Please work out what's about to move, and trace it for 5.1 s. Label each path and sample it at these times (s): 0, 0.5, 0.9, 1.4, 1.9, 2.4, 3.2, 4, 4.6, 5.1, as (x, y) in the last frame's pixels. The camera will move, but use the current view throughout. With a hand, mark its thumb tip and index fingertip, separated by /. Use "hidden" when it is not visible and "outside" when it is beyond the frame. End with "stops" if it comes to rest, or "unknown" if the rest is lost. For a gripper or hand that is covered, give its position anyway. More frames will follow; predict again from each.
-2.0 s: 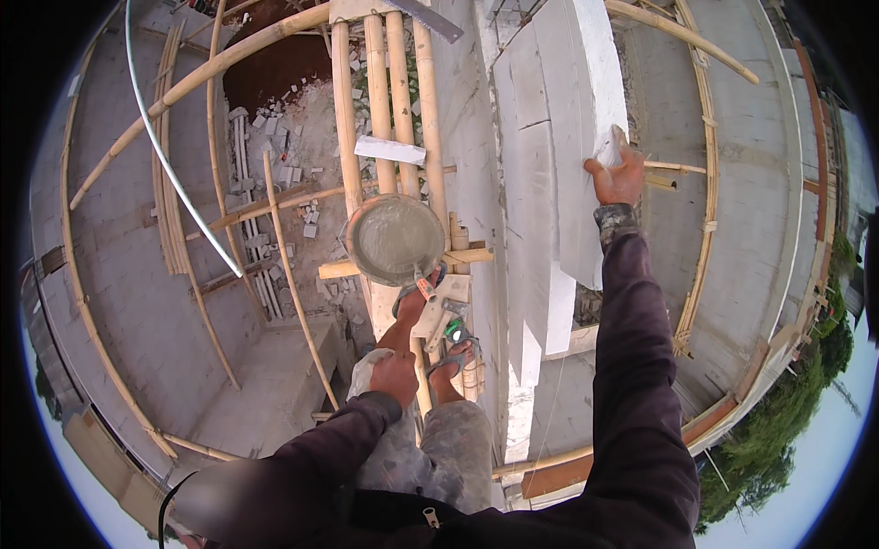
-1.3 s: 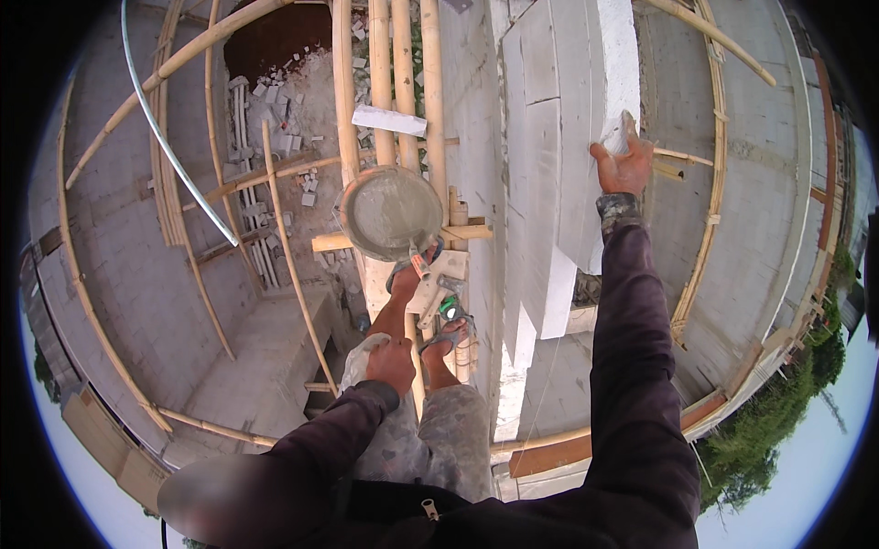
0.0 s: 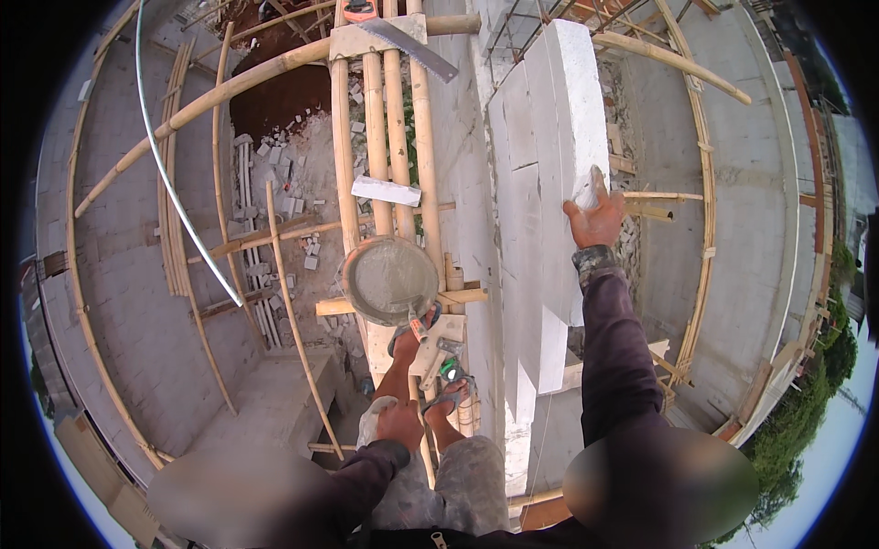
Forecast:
wooden-handled hatchet: (438, 361) (438, 361) (438, 361) (438, 361) (438, 361) (438, 361) (425, 377) (590, 311) (616, 90) (634, 107)
left hand: (416, 420)/(412, 411) (413, 419)/(411, 411) (407, 422)/(405, 412) (404, 422)/(400, 413) (403, 423)/(399, 415) (395, 432)/(393, 425) (431, 375)/(423, 375) (529, 271)/(539, 278) (586, 239)/(543, 215) (591, 243)/(548, 220)
right hand: (567, 207)/(597, 169) (566, 202)/(594, 165) (569, 229)/(613, 201) (559, 293)/(606, 259) (559, 291)/(606, 257) (437, 378)/(449, 377) (409, 406)/(416, 400) (577, 344)/(593, 325) (609, 125)/(621, 120) (624, 126)/(623, 127)

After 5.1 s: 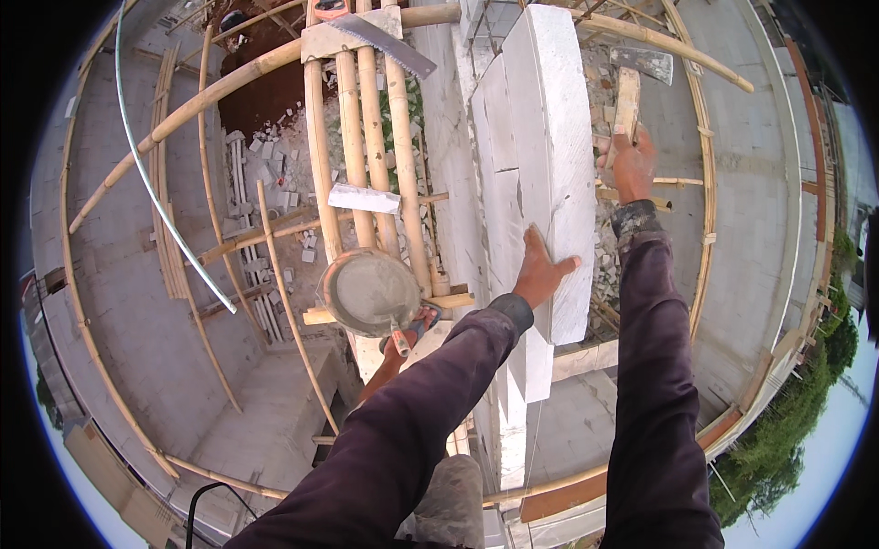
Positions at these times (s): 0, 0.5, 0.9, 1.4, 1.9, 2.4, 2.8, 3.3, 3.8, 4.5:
wooden-handled hatchet: (628, 104) (613, 117) (603, 125) (592, 135) (591, 130) (589, 125) (582, 87) (618, 152) (598, 246) (581, 334)
left hand: (577, 257)/(532, 230) (528, 201)/(535, 204) (527, 203)/(533, 205) (539, 195)/(525, 194) (573, 221)/(526, 201) (573, 223)/(525, 201) (573, 223)/(522, 200) (570, 220)/(529, 196) (563, 302)/(521, 250) (558, 278)/(532, 230)
right hand: (615, 128)/(614, 128) (592, 142)/(585, 138) (587, 142)/(577, 137) (588, 151)/(581, 145) (581, 151)/(576, 147) (587, 141)/(591, 133) (592, 124)/(603, 105) (602, 196)/(621, 175) (590, 284)/(604, 273) (557, 349)/(560, 344)

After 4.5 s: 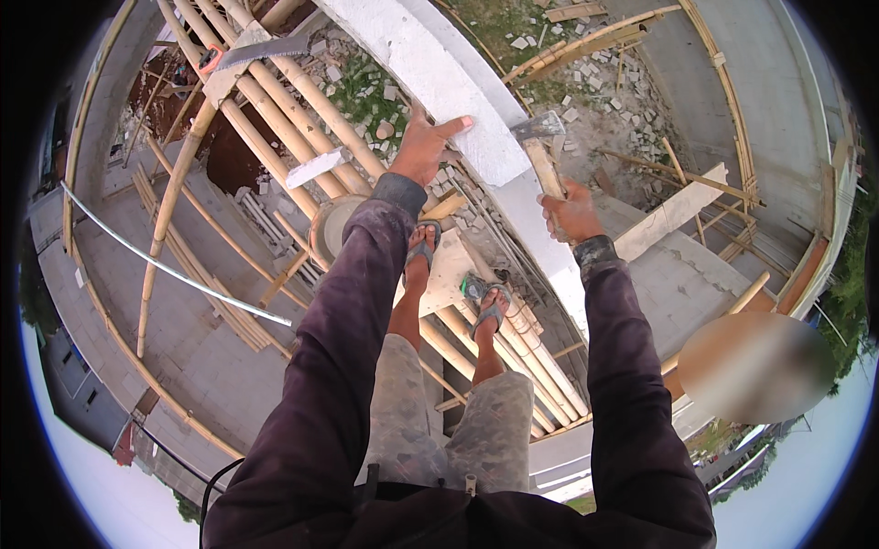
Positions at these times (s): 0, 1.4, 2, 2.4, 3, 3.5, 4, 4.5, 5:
wooden-handled hatchet: (545, 167) (318, 33) (296, 35) outside (465, 33) (497, 139) (487, 305) (503, 314) (448, 274)
left hand: (472, 121)/(436, 96) (395, 54)/(413, 49) (393, 42)/(409, 37) (384, 50)/(399, 58) (374, 16)/(386, 42) (374, 14)/(376, 21) (347, 36)/(345, 12) (408, 273)/(409, 268) (428, 311)/(435, 305)
right hand: (542, 200)/(546, 194) (324, 52)/(332, 48) (339, 50)/(330, 32) (380, 6)/outside (482, 97)/(494, 69) (514, 197)/(523, 167) (487, 347)/(502, 322) (495, 341)/(506, 333) (436, 302)/(449, 301)

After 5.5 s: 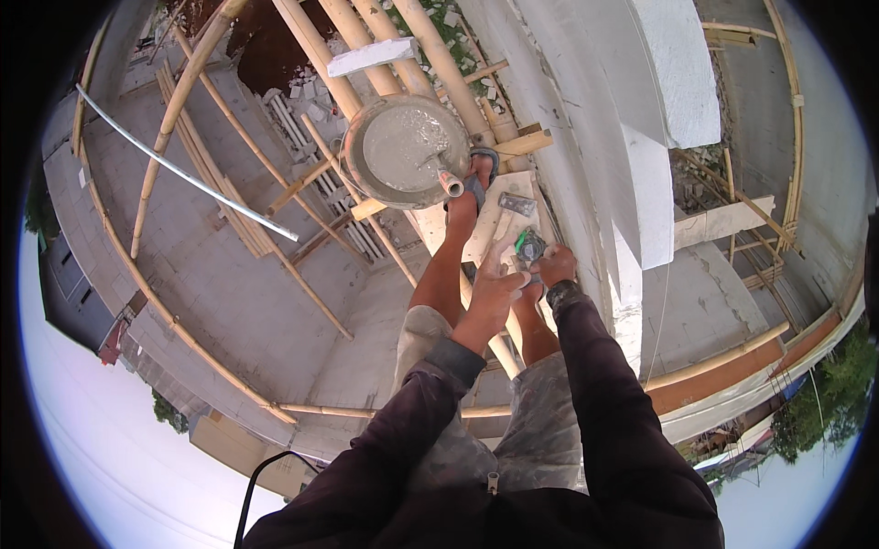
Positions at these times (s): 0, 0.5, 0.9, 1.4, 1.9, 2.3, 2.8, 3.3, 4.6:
green tape measure: (530, 248) (526, 246) (532, 263) (550, 357) (573, 354) (600, 380) (642, 412) (684, 257) (653, 391)
left hand: (524, 273)/(514, 246) (524, 289)/(519, 272) (515, 270)/(520, 259) (562, 347)/(552, 337) (572, 334)/(559, 323) outside/(402, 6) unknown
right hand: (534, 258)/(541, 250) (513, 259)/(551, 240) (514, 273)/(556, 256) (540, 384)/(558, 330) (569, 382)/(571, 328) (573, 343)/(574, 295) (644, 392)/(632, 390) (680, 228)/(675, 231) (663, 358)/(651, 359)

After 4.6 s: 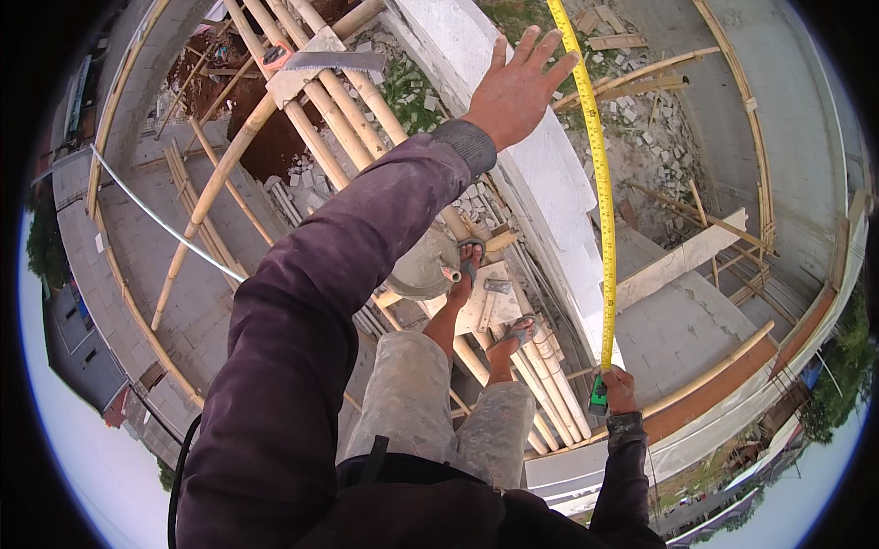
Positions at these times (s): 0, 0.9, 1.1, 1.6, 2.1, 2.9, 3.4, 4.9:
green tape measure: (600, 395) (571, 408) (561, 419) (598, 366) (621, 322) (587, 303) (580, 296) (581, 290)
left hand: (537, 90)/(571, 55) (619, 107)/(630, 99) (603, 59)/(620, 52) (542, 90)/(545, 94) (525, 81)/(522, 82) (497, 83)/(489, 50) (496, 101)/(493, 49) (489, 98)/(493, 44)
right hand: (604, 373)/(596, 375) (604, 377)/(589, 374) (587, 385)/(572, 386) (610, 338)/(599, 346) (625, 297)/(620, 299) (592, 282)/(593, 282) (590, 279)/(590, 280) (594, 272)/(596, 271)

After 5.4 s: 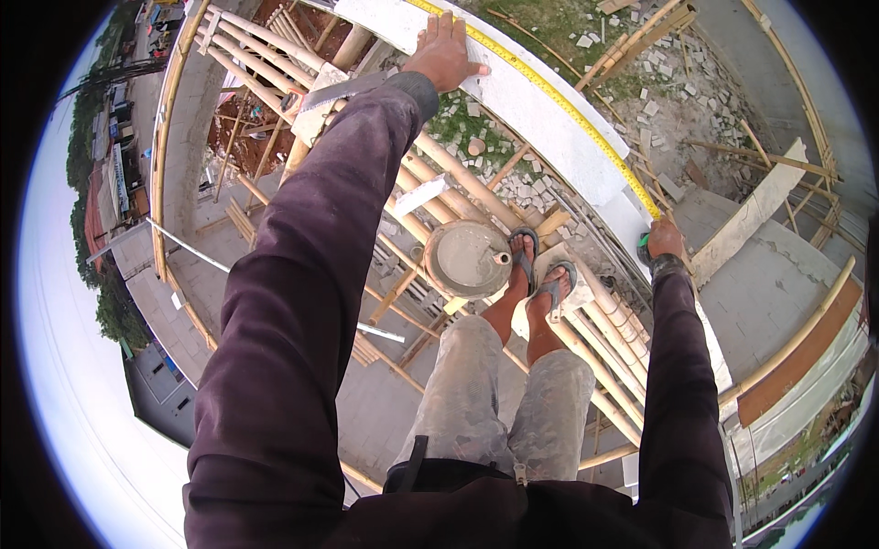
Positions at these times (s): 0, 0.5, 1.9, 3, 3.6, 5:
green tape measure: (646, 247) (641, 242) (672, 279) (650, 243) (644, 246) (663, 206)
left hand: (483, 66)/(457, 17) (481, 69)/(452, 18) (492, 80)/(465, 33) (493, 50)/(495, 40) (500, 76)/(489, 71) (551, 4)/outside
right hand: (654, 222)/(656, 224) (650, 219)/(651, 220) (692, 249)/(693, 256) (673, 245)/(673, 250) (665, 244)/(664, 249) (724, 210)/(713, 212)

